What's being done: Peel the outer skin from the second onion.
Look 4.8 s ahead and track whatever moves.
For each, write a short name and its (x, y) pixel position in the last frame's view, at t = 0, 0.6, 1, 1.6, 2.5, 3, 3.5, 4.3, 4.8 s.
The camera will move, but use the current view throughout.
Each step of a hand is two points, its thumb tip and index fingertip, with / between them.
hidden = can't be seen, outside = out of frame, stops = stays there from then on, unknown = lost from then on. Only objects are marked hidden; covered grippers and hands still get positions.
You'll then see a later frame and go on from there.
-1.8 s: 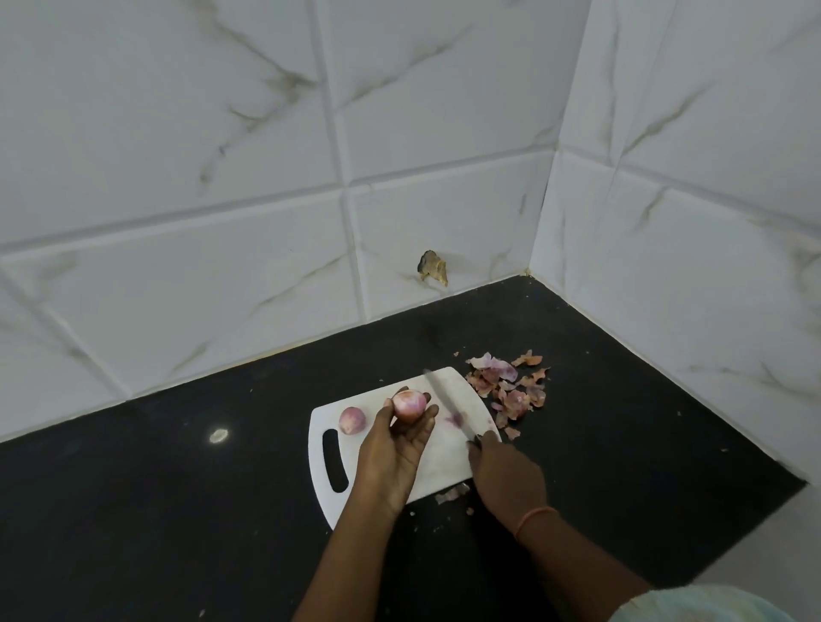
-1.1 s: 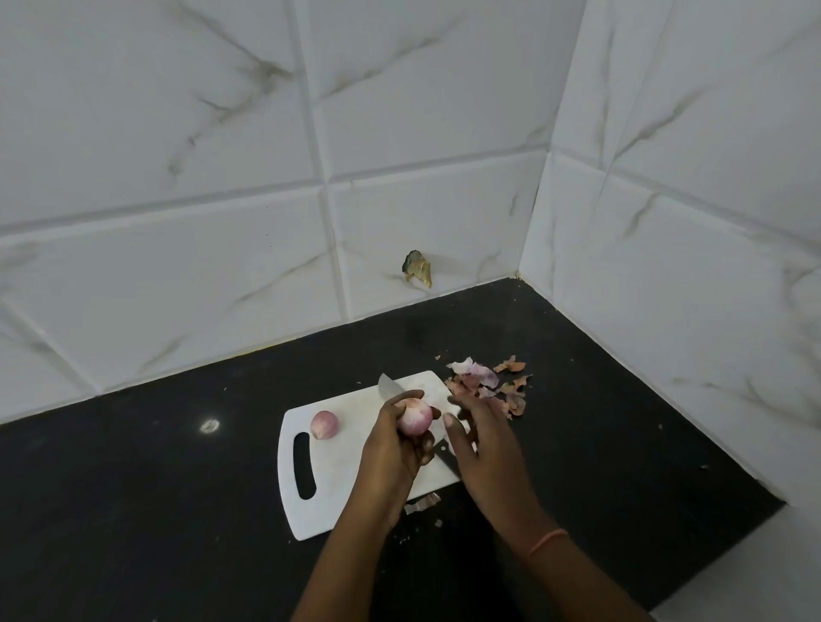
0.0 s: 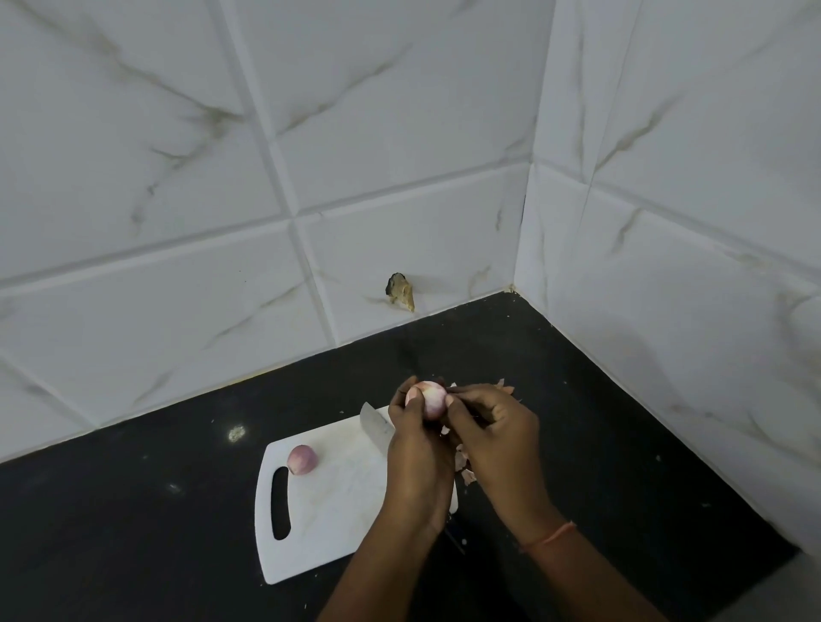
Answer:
partly peeled red onion: (427, 400) (437, 408) (443, 409) (423, 412) (410, 444) (391, 439) (381, 427) (378, 431) (391, 433)
left hand: (416, 391)/(427, 375) (427, 398)/(437, 382) (441, 402)/(449, 388) (406, 407)/(430, 398) (392, 443)/(418, 424) (372, 427)/(410, 421) (371, 418)/(382, 419) (354, 417)/(367, 430) (366, 420)/(398, 420)
right hand: (450, 402)/(442, 395) (460, 415)/(461, 405) (467, 415)/(466, 406) (449, 403)/(443, 401) (436, 432)/(424, 431) (404, 439)/(399, 419) (401, 420)/(397, 414) (400, 423)/(398, 416) (411, 412)/(401, 414)

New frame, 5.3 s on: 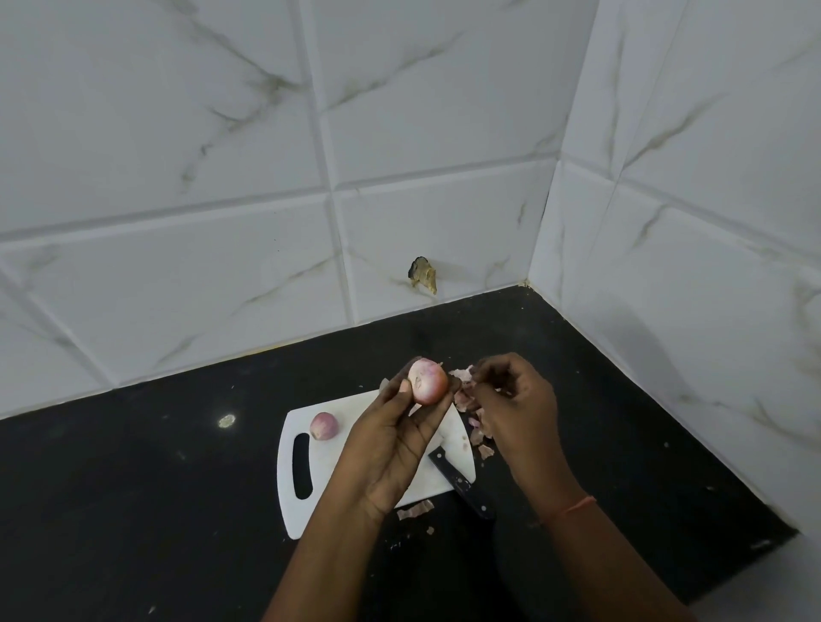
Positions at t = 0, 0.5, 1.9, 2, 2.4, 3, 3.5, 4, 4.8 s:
partly peeled red onion: (427, 381) (428, 388) (434, 394) (434, 390) (422, 389) (418, 394) (413, 392) (411, 394) (407, 400)
left hand: (413, 389)/(432, 375) (411, 378)/(431, 369) (419, 391)/(443, 385) (420, 392)/(441, 382) (411, 382)/(422, 363) (422, 386)/(434, 374) (403, 392)/(419, 370) (411, 402)/(413, 367) (403, 387)/(419, 377)
right hand: (475, 378)/(471, 375) (446, 382)/(443, 376) (453, 382)/(443, 381) (466, 373)/(456, 366) (442, 386)/(442, 380) (440, 384)/(436, 378) (460, 368)/(452, 367) (422, 382)/(428, 362) (434, 380)/(429, 379)

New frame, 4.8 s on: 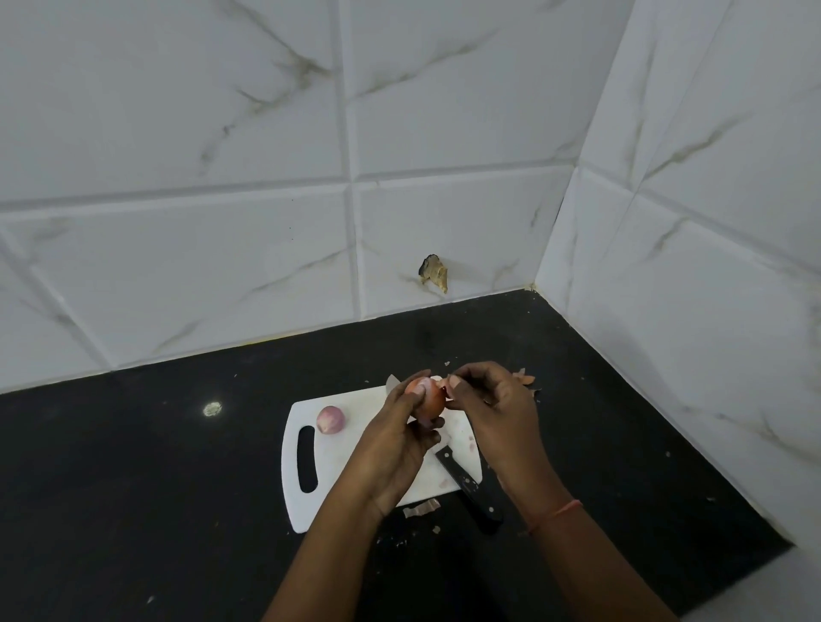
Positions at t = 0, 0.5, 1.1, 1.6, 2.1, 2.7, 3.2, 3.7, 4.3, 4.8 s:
partly peeled red onion: (426, 398) (421, 391) (418, 382) (413, 384) (420, 389) (415, 378) (412, 377) (420, 381) (416, 379) (417, 394)
left hand: (423, 385)/(438, 375) (416, 393)/(426, 370) (412, 378)/(417, 369) (405, 370)/(412, 379) (404, 371)/(428, 378) (419, 386)/(414, 364) (419, 389)/(409, 360) (422, 389)/(416, 361) (416, 386)/(414, 361) (400, 379)/(438, 381)
right hand: (455, 379)/(453, 377) (480, 368)/(474, 363) (432, 393)/(433, 374) (426, 401)/(424, 372) (473, 365)/(459, 367) (433, 380)/(435, 366) (438, 376)/(437, 365) (440, 374)/(440, 371) (440, 379)/(438, 373) (440, 383)/(431, 383)

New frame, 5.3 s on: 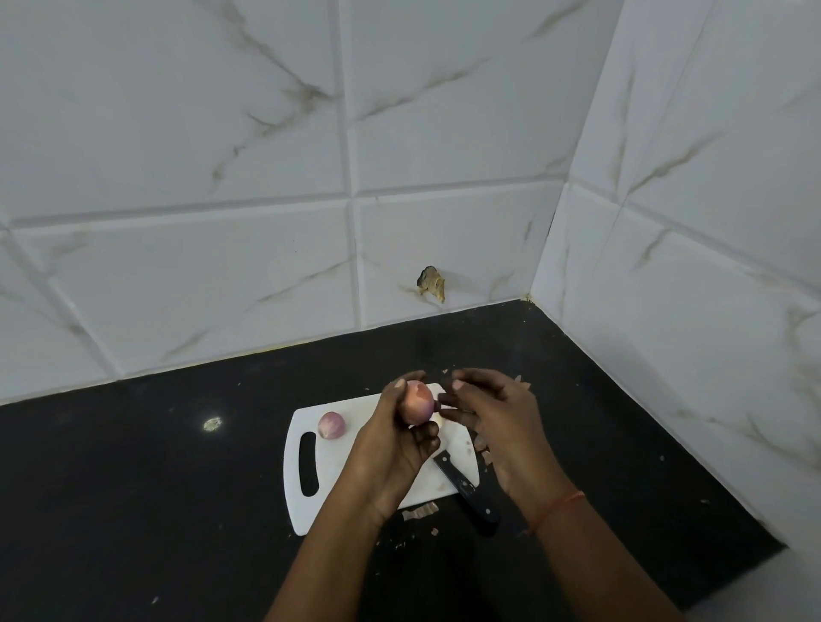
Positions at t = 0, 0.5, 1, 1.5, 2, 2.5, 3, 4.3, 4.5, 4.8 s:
partly peeled red onion: (416, 401) (408, 395) (407, 390) (404, 386) (407, 389) (401, 387) (405, 386) (396, 380) (397, 381) (391, 396)
left hand: (409, 382)/(433, 378) (406, 380)/(423, 365) (392, 378)/(417, 369) (396, 374)/(424, 366) (395, 372)/(425, 382) (390, 371)/(414, 379) (389, 371)/(419, 372) (376, 373)/(408, 370) (383, 369)/(412, 374) (377, 359)/(411, 388)
right hand: (457, 384)/(455, 376) (421, 390)/(419, 385) (468, 370)/(464, 372) (412, 405)/(415, 380) (430, 385)/(426, 380) (420, 394)/(417, 385) (438, 373)/(433, 376) (416, 387)/(417, 378) (419, 381)/(416, 374) (407, 397)/(403, 383)

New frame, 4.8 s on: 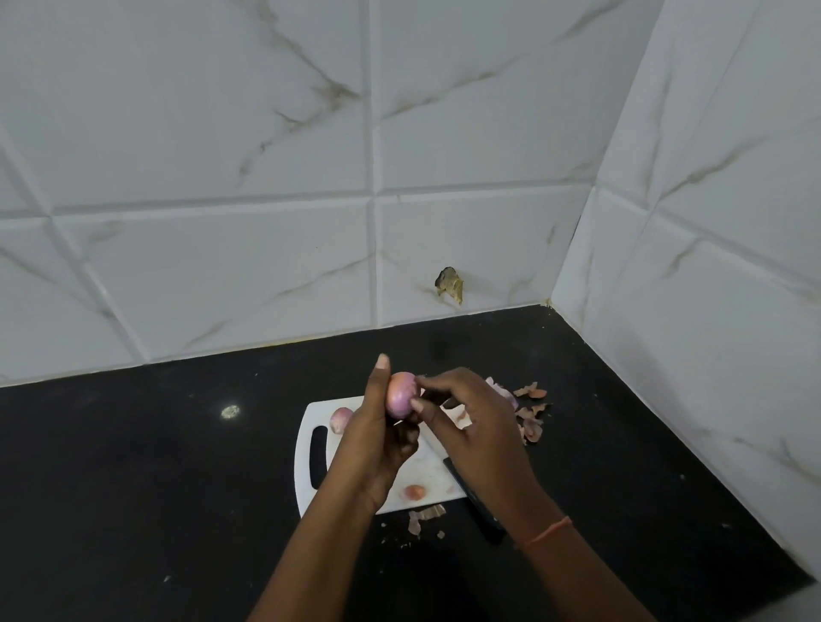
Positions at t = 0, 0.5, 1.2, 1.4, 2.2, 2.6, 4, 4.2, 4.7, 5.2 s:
partly peeled red onion: (403, 395) (406, 401) (408, 399) (413, 399) (435, 381) (447, 379) (456, 379) stops
left hand: (390, 357)/(423, 389) (400, 359)/(409, 400) (396, 368)/(422, 404) (398, 370)/(426, 394) (429, 387)/(431, 368) (433, 394)/(424, 364) (432, 383)/(432, 372) (431, 388)/(431, 378) (424, 388)/(430, 376) (430, 384)/(433, 379)
right hand: (419, 397)/(416, 383) (427, 394)/(424, 388) (442, 391)/(438, 374) (427, 400)/(425, 392) (440, 400)/(441, 357) (448, 395)/(455, 356) (445, 400)/(462, 364) stops

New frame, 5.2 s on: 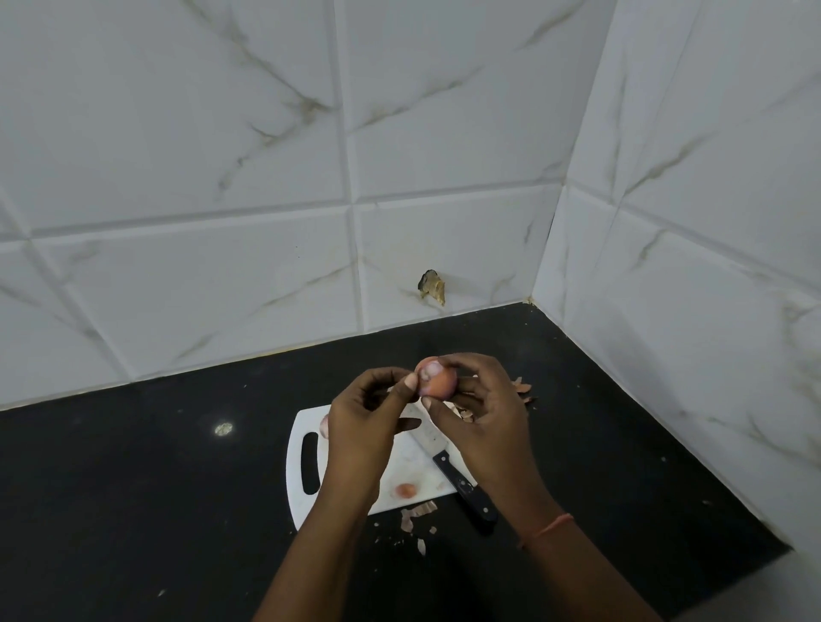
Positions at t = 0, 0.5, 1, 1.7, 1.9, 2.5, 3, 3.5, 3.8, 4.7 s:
partly peeled red onion: (436, 377) (445, 379) (440, 379) (444, 376) (444, 377) (456, 387) (442, 392) (441, 389) (439, 389) (439, 379)
left hand: (411, 381)/(413, 376) (405, 377)/(406, 373) (420, 378)/(430, 355) (429, 381)/(423, 372) (423, 386)/(420, 384) (406, 385)/(412, 372) (418, 389)/(430, 374) (417, 385)/(429, 370) (415, 393)/(427, 369) (409, 384)/(412, 378)
right hand: (425, 400)/(441, 363) (459, 378)/(445, 363) (436, 391)/(450, 363) (439, 392)/(454, 362) (438, 394)/(454, 364) (477, 373)/(450, 381) (452, 393)/(449, 372) (449, 392)/(446, 369) (445, 394)/(443, 369) (435, 396)/(445, 361)

